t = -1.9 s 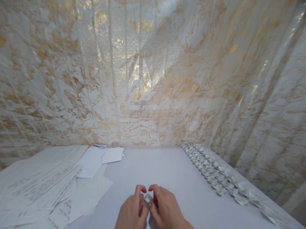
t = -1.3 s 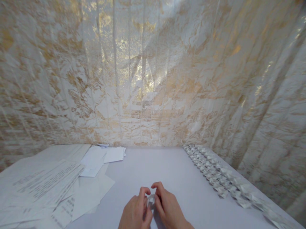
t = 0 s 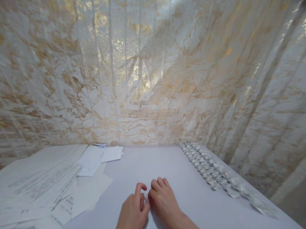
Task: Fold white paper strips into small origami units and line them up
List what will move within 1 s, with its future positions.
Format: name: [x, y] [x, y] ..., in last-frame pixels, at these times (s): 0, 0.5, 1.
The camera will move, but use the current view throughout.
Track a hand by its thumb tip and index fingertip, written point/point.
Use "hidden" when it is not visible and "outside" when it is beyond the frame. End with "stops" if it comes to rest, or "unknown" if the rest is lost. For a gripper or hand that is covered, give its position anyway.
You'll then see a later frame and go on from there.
left hand: [144, 200]/[147, 193] [146, 194]/[145, 192] [145, 196]/[146, 193]
right hand: [150, 195]/[151, 198] [222, 191]/[222, 196] [221, 187]/[216, 185]

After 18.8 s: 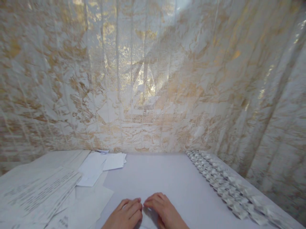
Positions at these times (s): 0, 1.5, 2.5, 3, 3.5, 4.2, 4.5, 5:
white printed paper strip: [145, 218] [147, 220] [149, 212] [149, 207] [148, 215] [150, 204] stops
right hand: [154, 218]/[143, 208] [152, 218]/[150, 220] [163, 216]/[151, 203] [150, 216]/[150, 209] [150, 217]/[150, 212] [155, 204]/[154, 207] stops

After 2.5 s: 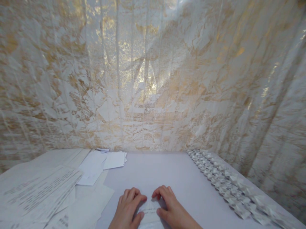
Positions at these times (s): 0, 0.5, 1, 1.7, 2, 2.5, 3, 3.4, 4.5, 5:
white printed paper strip: [150, 211] [150, 205] [149, 214] [151, 203] [151, 202] [151, 201] [151, 199] [151, 201] [151, 203] [154, 203]
right hand: [164, 215]/[152, 201] [151, 215]/[151, 207] [150, 215]/[150, 210] [156, 202]/[155, 205] [157, 201]/[155, 204] [157, 201]/[155, 204] [155, 204]/[154, 201] [166, 209]/[155, 204] [156, 206]/[151, 204] [160, 208]/[151, 204]

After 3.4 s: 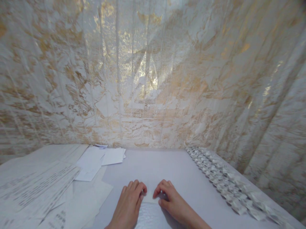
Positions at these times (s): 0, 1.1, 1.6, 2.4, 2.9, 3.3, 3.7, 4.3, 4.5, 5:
white printed paper strip: [150, 198] [149, 199] [153, 199] [154, 201] [151, 200] [153, 199] [152, 202] [149, 202] [149, 201] [148, 205]
left hand: [142, 194]/[147, 197] [146, 196]/[149, 199] [156, 203]/[152, 196] [150, 197]/[147, 192] [151, 198]/[148, 193] [153, 198]/[148, 209] [152, 194]/[148, 206] [151, 192]/[147, 205] [150, 191]/[147, 203] [151, 193]/[147, 206]
right hand: [165, 205]/[154, 200] [155, 202]/[150, 201] [159, 204]/[150, 200] [156, 202]/[146, 194] [152, 201]/[149, 197] [154, 199]/[153, 206] [156, 199]/[152, 196] [152, 210]/[149, 208] [151, 210]/[149, 209] [151, 212]/[146, 218]

